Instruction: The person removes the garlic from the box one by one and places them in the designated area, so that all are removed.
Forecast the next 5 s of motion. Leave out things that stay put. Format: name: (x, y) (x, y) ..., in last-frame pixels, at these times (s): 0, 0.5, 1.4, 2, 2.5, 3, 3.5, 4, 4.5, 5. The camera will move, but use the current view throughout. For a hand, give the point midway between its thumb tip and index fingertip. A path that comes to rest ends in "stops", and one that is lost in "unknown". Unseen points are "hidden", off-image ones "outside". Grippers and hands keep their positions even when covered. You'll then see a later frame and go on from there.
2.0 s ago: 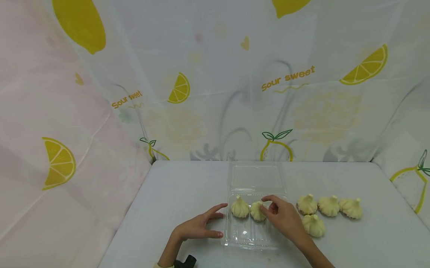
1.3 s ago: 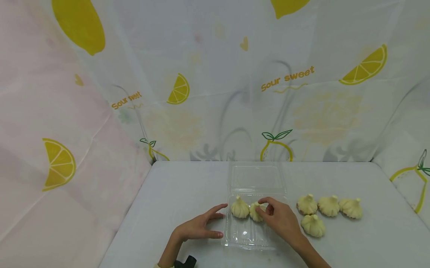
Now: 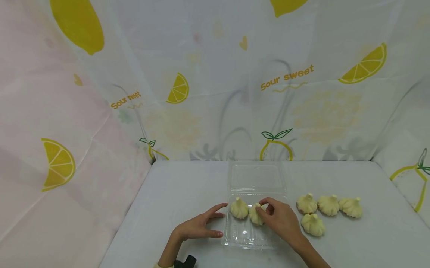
white garlic bulb: (257, 214) (264, 212) (284, 206) (296, 204) (307, 204) (321, 207) (326, 209) (331, 212) (333, 218) (335, 222)
right hand: (254, 209) (261, 206) (281, 200) (295, 197) (307, 197) (321, 198) (329, 200) (336, 204) (338, 210) (337, 213)

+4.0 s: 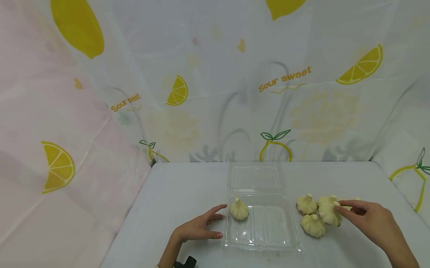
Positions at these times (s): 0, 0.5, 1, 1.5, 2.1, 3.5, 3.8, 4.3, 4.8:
white garlic bulb: (330, 213) (333, 218) (334, 222) (335, 225) (336, 228) hidden hidden (337, 228) (337, 228)
right hand: (335, 205) (338, 211) (336, 214) (335, 218) (336, 219) (301, 205) (292, 202) (277, 201) (265, 200)

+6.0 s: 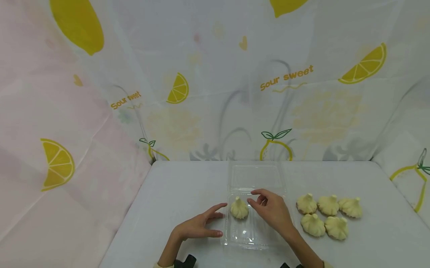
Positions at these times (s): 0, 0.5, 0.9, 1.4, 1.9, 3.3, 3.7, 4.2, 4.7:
white garlic bulb: (239, 208) (239, 208) (239, 208) (239, 208) (239, 209) (253, 207) (262, 205) (274, 203) (288, 203)
right hand: (246, 199) (240, 199) (237, 199) (233, 200) (232, 201) (246, 200) (256, 197) (269, 195) (283, 194)

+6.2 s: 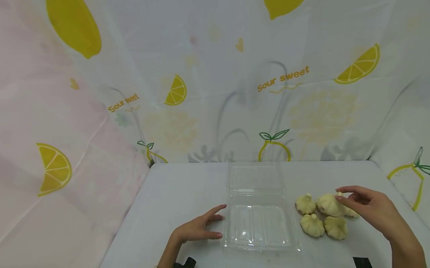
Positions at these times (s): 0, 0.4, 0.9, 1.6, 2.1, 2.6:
white garlic bulb: (331, 205) (344, 208) (358, 214) (360, 223) (359, 226) (359, 227)
right hand: (334, 196) (345, 199) (363, 204) (363, 214) (359, 218) unknown

